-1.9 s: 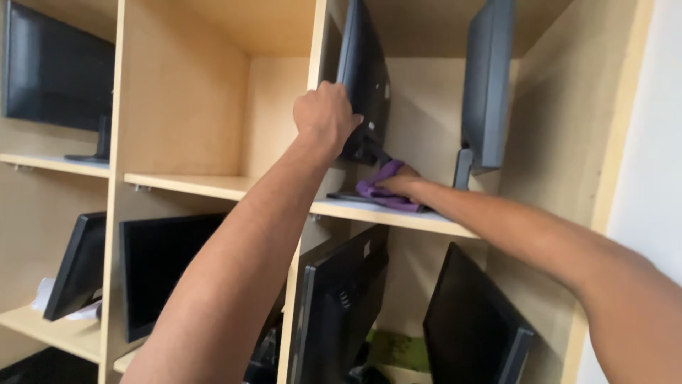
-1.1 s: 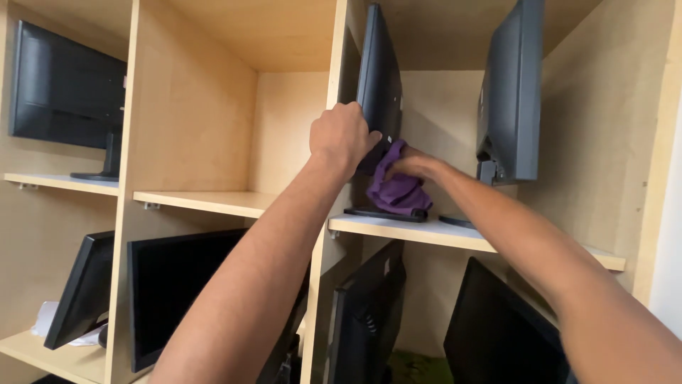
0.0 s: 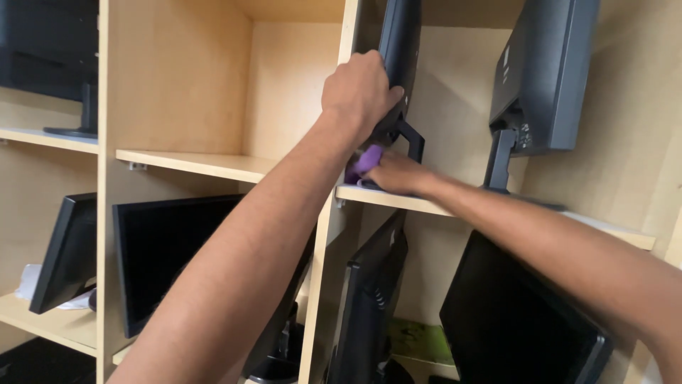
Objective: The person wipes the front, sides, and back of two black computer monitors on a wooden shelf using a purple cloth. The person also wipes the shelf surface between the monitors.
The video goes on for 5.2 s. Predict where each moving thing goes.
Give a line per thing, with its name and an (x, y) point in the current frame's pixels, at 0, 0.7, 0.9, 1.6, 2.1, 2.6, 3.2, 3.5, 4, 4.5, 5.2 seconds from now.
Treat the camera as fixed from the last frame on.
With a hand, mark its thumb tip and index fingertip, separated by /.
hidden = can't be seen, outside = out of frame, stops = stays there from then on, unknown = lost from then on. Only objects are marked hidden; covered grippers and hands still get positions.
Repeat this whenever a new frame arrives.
purple cloth: (365, 163) hidden hidden (385, 174) (449, 112) (437, 8) outside outside (428, 62) (427, 48) (445, 52)
black monitor with rectangular base: (401, 64) (396, 58) (396, 50) (400, 38) (412, 42) (397, 46) (406, 42) (400, 46) (406, 49) (395, 47) (406, 52)
left hand: (399, 91)/(373, 77) (397, 93)/(380, 86) (395, 92)/(377, 84) (397, 96)/(369, 84) (421, 48)/outside outside outside outside outside outside outside
right hand: (366, 166)/(359, 159) (342, 154)/(346, 152) (341, 156)/(344, 154) (390, 179)/(389, 164) (475, 77)/(448, 84) (426, 2)/outside outside outside (430, 28)/(415, 34) (437, 6)/(412, 9) (447, 31)/(430, 43)

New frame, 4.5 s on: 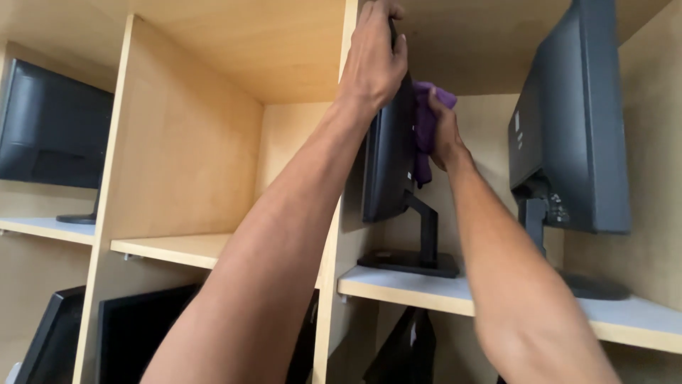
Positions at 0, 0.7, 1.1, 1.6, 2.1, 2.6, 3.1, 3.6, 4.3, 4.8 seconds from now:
purple cloth: (426, 123) (443, 130) (439, 167) (424, 184) (432, 172) (385, 116) (373, 230) (464, 235) (504, 179) (507, 153)
black monitor with rectangular base: (390, 128) (399, 129) (408, 132) (399, 130) (402, 130) (404, 109) (402, 131) (410, 125) (424, 127) (439, 126)
left hand: (400, 33)/(396, 10) (422, 42)/(411, 19) (421, 42)/(413, 14) (408, 39)/(400, 21) (406, 44)/(407, 23) (445, 22)/(421, 22) (424, 69)/(403, 21) (415, 141)/(380, 61) (446, 137)/(416, 74) (392, 126)/(399, 127)
right hand: (433, 85)/(408, 88) (443, 111)/(427, 120) (431, 133)/(422, 150) (414, 163)/(412, 176) (429, 125)/(415, 139) (350, 143)/(366, 92) (369, 263)/(357, 206) (441, 220)/(444, 200) (505, 156)/(505, 135) (517, 97)/(493, 100)

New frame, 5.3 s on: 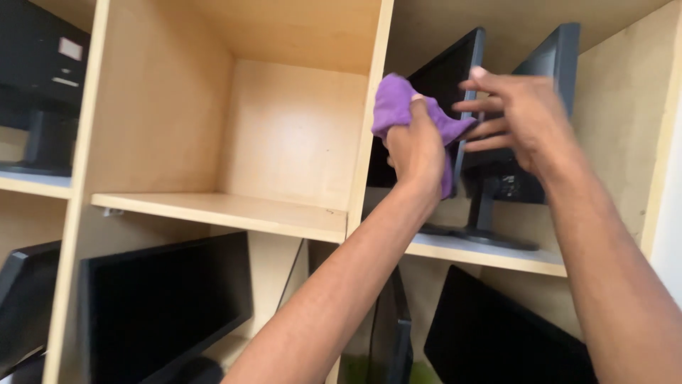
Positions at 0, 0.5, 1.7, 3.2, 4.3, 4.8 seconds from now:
purple cloth: (410, 115) (478, 33) (404, 122) (397, 165) (408, 168) (422, 104)
black monitor with rectangular base: (437, 107) (422, 120) (459, 116) (458, 113) (431, 114) (439, 98)
left hand: (418, 96)/(420, 107) (506, 32)/(478, 32) (417, 101)/(413, 119) (404, 137)/(409, 155) (415, 124)/(424, 140) (421, 57)/(425, 72)
right hand: (483, 67)/(468, 85) (501, 50)/(474, 54) (483, 71)/(509, 39) (489, 65)/(506, 38) (456, 136)/(420, 135) (450, 135)/(429, 135)

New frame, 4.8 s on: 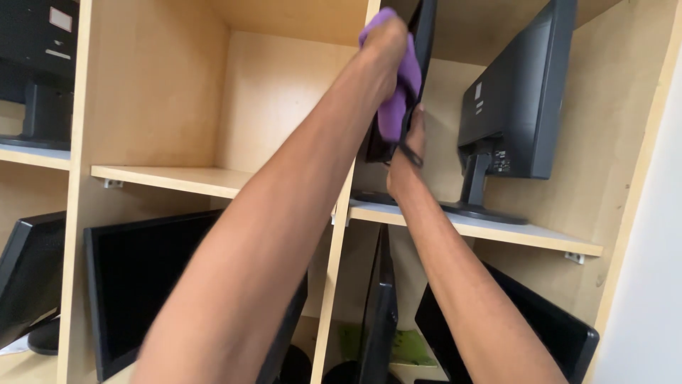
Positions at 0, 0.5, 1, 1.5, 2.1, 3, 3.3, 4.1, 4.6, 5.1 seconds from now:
purple cloth: (399, 80) outside (489, 52) (532, 98) (569, 38) (454, 127) (533, 101) (613, 123) (492, 147) (480, 173)
black monitor with rectangular base: (410, 75) (402, 87) stops
black monitor with round base: (516, 98) (516, 98) (552, 101) (547, 108) (549, 104) (549, 106) (559, 106) (569, 100) (569, 99) (562, 106)
left hand: (396, 33)/(402, 49) outside (540, 25)/(479, 28) (578, 90)/(530, 85) (587, 39)/(544, 22) (468, 101)/(452, 120) (564, 73)/(531, 91) (674, 132)/(642, 76) (516, 130)/(478, 133) (483, 137)/(475, 140)
right hand: (420, 111)/(404, 111) (513, 133)/(522, 114) (543, 123)/(559, 106) (616, 114)/(616, 123) (624, 105)/(614, 140) (619, 106)/(613, 137) (638, 110)/(628, 140) outside/(640, 105) (650, 113)/(627, 123) (617, 117)/(605, 125)

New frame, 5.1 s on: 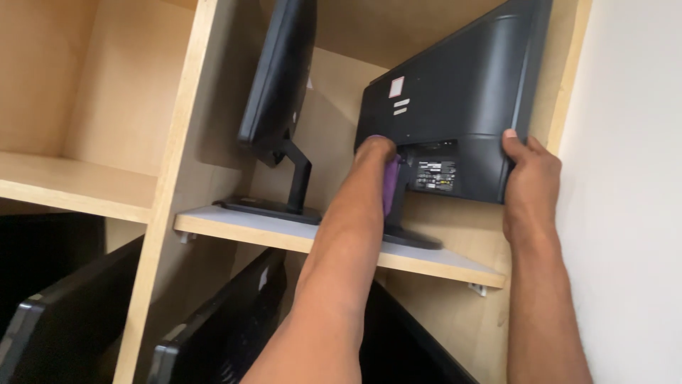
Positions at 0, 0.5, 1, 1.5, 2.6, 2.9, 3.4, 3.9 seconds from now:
purple cloth: (390, 183) (406, 194) (363, 136) (361, 201) (425, 218) (445, 223) (479, 225) (454, 210)
black monitor with round base: (453, 112) (447, 109) (449, 111) (462, 122) (461, 120) (476, 105) stops
left hand: (393, 145)/(387, 148) (423, 173)/(391, 166) (365, 102)/(359, 106) (386, 176)/(380, 182) (475, 221)/(470, 218) (460, 219)/(452, 212) (500, 199)/(494, 203) (466, 181)/(460, 195)
right hand: (509, 131)/(497, 139) (504, 131)/(497, 148) (499, 133)/(495, 161) (511, 131)/(508, 159) (456, 134)/(454, 141) (506, 175)/(501, 174) (496, 237)/(519, 207) (441, 227)/(454, 198)

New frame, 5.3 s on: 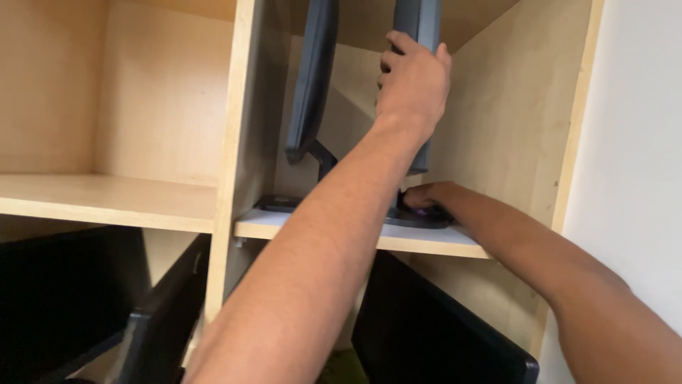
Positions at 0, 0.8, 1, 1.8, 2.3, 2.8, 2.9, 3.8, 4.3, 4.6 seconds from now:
purple cloth: (424, 210) (465, 184) (482, 139) outside (409, 63) (410, 127) (408, 140) outside (414, 102) (410, 139)
black monitor with round base: (416, 80) (415, 83) (421, 71) (404, 75) (392, 66) (395, 66) (395, 66) (394, 78) (406, 71) (403, 81)
left hand: (443, 46)/(385, 33) (444, 54)/(388, 34) (441, 49)/(386, 30) outside (403, 23)/outside (403, 22)/outside (402, 21)/outside outside (441, 3)/outside (431, 23)/outside
right hand: (405, 207)/(407, 211) (488, 161)/(486, 166) (516, 110)/(499, 117) outside (409, 55)/(394, 54) (407, 94)/(389, 107) (405, 101)/(388, 119) outside (413, 97)/(418, 80) (419, 102)/(389, 111)

